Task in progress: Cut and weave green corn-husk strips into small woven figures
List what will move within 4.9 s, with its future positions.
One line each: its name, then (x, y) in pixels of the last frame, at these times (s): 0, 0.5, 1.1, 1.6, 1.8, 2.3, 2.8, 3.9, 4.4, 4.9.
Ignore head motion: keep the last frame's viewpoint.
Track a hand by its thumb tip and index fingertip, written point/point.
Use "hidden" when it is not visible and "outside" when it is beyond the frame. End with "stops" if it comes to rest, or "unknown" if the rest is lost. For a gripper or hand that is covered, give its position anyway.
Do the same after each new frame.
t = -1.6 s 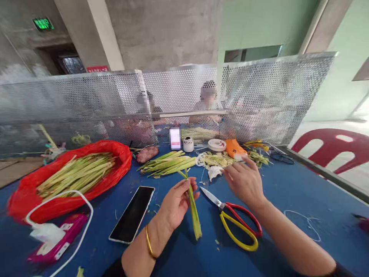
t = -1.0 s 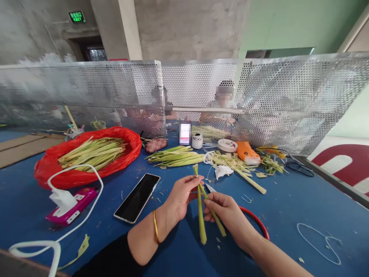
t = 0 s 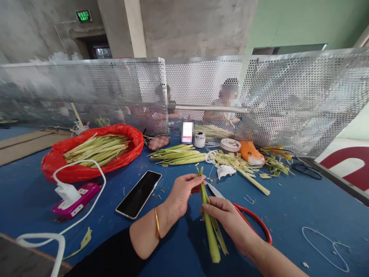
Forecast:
green corn-husk strip bundle: (208, 213) (208, 216) (208, 215) (210, 230) (205, 228) (201, 228) (201, 230) (200, 230) (202, 231) (200, 228)
left hand: (207, 177)/(206, 179) (206, 178)/(197, 183) (206, 181)/(203, 178) (218, 194)/(215, 194) (216, 191)/(214, 191) (218, 191)/(214, 193) (219, 191)/(215, 195) (219, 190)/(215, 195) (212, 192)/(214, 195) (214, 192)/(215, 196)
right hand: (201, 204)/(205, 217) (204, 203)/(201, 213) (203, 202)/(200, 213) (217, 187)/(216, 189) (216, 188)/(217, 193) (215, 188)/(217, 193) (215, 188)/(219, 194) (215, 187)/(217, 192) (214, 187)/(214, 194) (213, 188)/(214, 191)

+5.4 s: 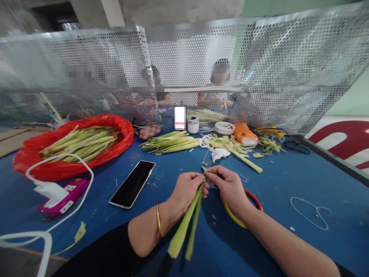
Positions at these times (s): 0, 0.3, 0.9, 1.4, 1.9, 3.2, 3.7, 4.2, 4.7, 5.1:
green corn-husk strip bundle: (193, 211) (195, 209) (194, 209) (194, 200) (202, 196) (196, 175) (208, 190) (207, 196) (208, 183) (201, 174)
left hand: (208, 177)/(209, 183) (206, 172)/(207, 176) (204, 174)/(205, 177) (200, 166)/(201, 169) (197, 165)/(196, 162) (193, 159)/(202, 166) (219, 185)/(222, 189) (225, 193)/(224, 204) (218, 182)/(223, 190) (208, 169)/(213, 173)
right hand: (206, 173)/(206, 175) (208, 169)/(208, 174) (207, 173)/(207, 176) (196, 183)/(197, 187) (201, 180)/(203, 183) (205, 187)/(210, 190) (212, 168)/(213, 173) (206, 180)/(207, 184) (214, 170)/(216, 176) (217, 171)/(217, 176)

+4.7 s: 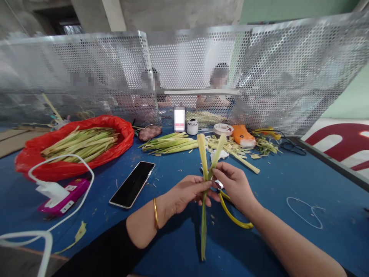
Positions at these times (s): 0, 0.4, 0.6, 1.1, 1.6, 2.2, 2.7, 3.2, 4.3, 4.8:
green corn-husk strip bundle: (206, 183) (200, 174) (198, 174) (198, 173) (206, 186) (207, 184) (207, 197) (202, 190) (204, 185) (196, 177)
left hand: (216, 182)/(221, 190) (206, 170)/(212, 173) (202, 169)/(206, 167) (203, 168)/(209, 169) (215, 176)/(218, 186) (218, 177)/(219, 187) (219, 184)/(221, 198) (208, 173)/(210, 181) (211, 180)/(217, 187) (200, 170)/(207, 173)
right hand: (212, 170)/(215, 177) (215, 171)/(216, 176) (213, 172)/(214, 179) (212, 167)/(219, 178) (212, 171)/(212, 175) (213, 172)/(212, 177) (209, 172)/(209, 179) (204, 183)/(198, 182) (211, 172)/(205, 168) (211, 173)/(208, 176)

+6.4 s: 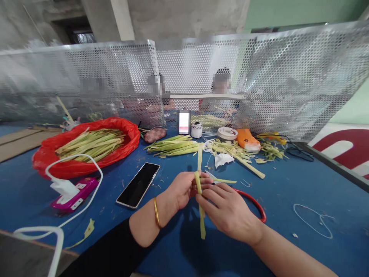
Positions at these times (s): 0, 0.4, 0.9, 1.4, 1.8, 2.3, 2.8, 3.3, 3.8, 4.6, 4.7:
green corn-husk strip bundle: (199, 182) (196, 177) (200, 180) (203, 182) (207, 181) (205, 179) (207, 178) (200, 175) (211, 181) (213, 173) (213, 172)
left hand: (204, 176)/(209, 177) (200, 172)/(204, 171) (203, 174)/(206, 174) (205, 177)/(211, 178) (209, 180)/(214, 181) (208, 177)/(211, 179) (210, 176)/(217, 179) (200, 172)/(204, 174) (217, 184)/(214, 192) (214, 179)/(218, 179) (214, 179)/(216, 172)
right hand: (203, 203)/(197, 202) (204, 197)/(200, 201) (204, 195)/(201, 197) (206, 191)/(202, 195) (215, 182)/(212, 188) (219, 173)/(216, 176) (208, 177)/(212, 185) (212, 189)/(202, 178) (215, 179)/(213, 184) (213, 173)/(216, 178) (214, 173)/(218, 181)

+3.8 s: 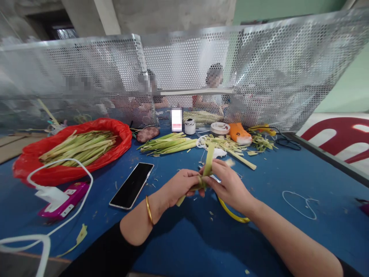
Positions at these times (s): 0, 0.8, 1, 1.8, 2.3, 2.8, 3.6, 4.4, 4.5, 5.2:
green corn-husk strip bundle: (203, 177) (205, 169) (205, 167) (193, 166) (200, 171) (198, 169) (200, 172) (202, 174) stops
left hand: (209, 179)/(206, 187) (206, 174)/(210, 174) (206, 174)/(208, 167) (197, 164)/(196, 161) (203, 172)/(197, 169) (200, 170)/(196, 168) (204, 175)/(200, 173) (204, 177)/(202, 174) (204, 177)/(202, 174) (206, 179)/(204, 176)
right hand: (207, 174)/(205, 179) (206, 169)/(209, 174) (206, 169)/(211, 176) (208, 176)/(200, 166) (214, 162)/(216, 177) (206, 173)/(217, 184) (211, 165)/(209, 165) (208, 177)/(212, 185) (207, 175)/(212, 184) (204, 173)/(208, 178)

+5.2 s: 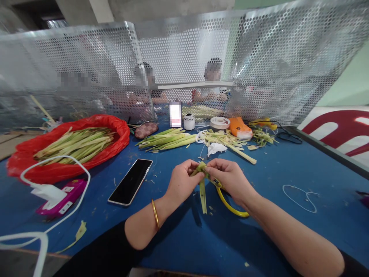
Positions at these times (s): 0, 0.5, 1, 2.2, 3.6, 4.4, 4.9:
green corn-husk strip bundle: (202, 170) (202, 171) (202, 174) (217, 186) (198, 163) (194, 160) (186, 158)
left hand: (205, 174)/(203, 171) (207, 174)/(205, 172) (204, 178)/(203, 173) (223, 202)/(220, 199) (206, 169)/(208, 168) (199, 161)/(202, 160) (192, 156)/(193, 161)
right hand: (203, 168)/(207, 173) (205, 168)/(207, 166) (202, 169)/(204, 174) (224, 147)/(225, 155) (211, 159)/(209, 158) (192, 185)/(197, 190) (197, 181)/(204, 190)

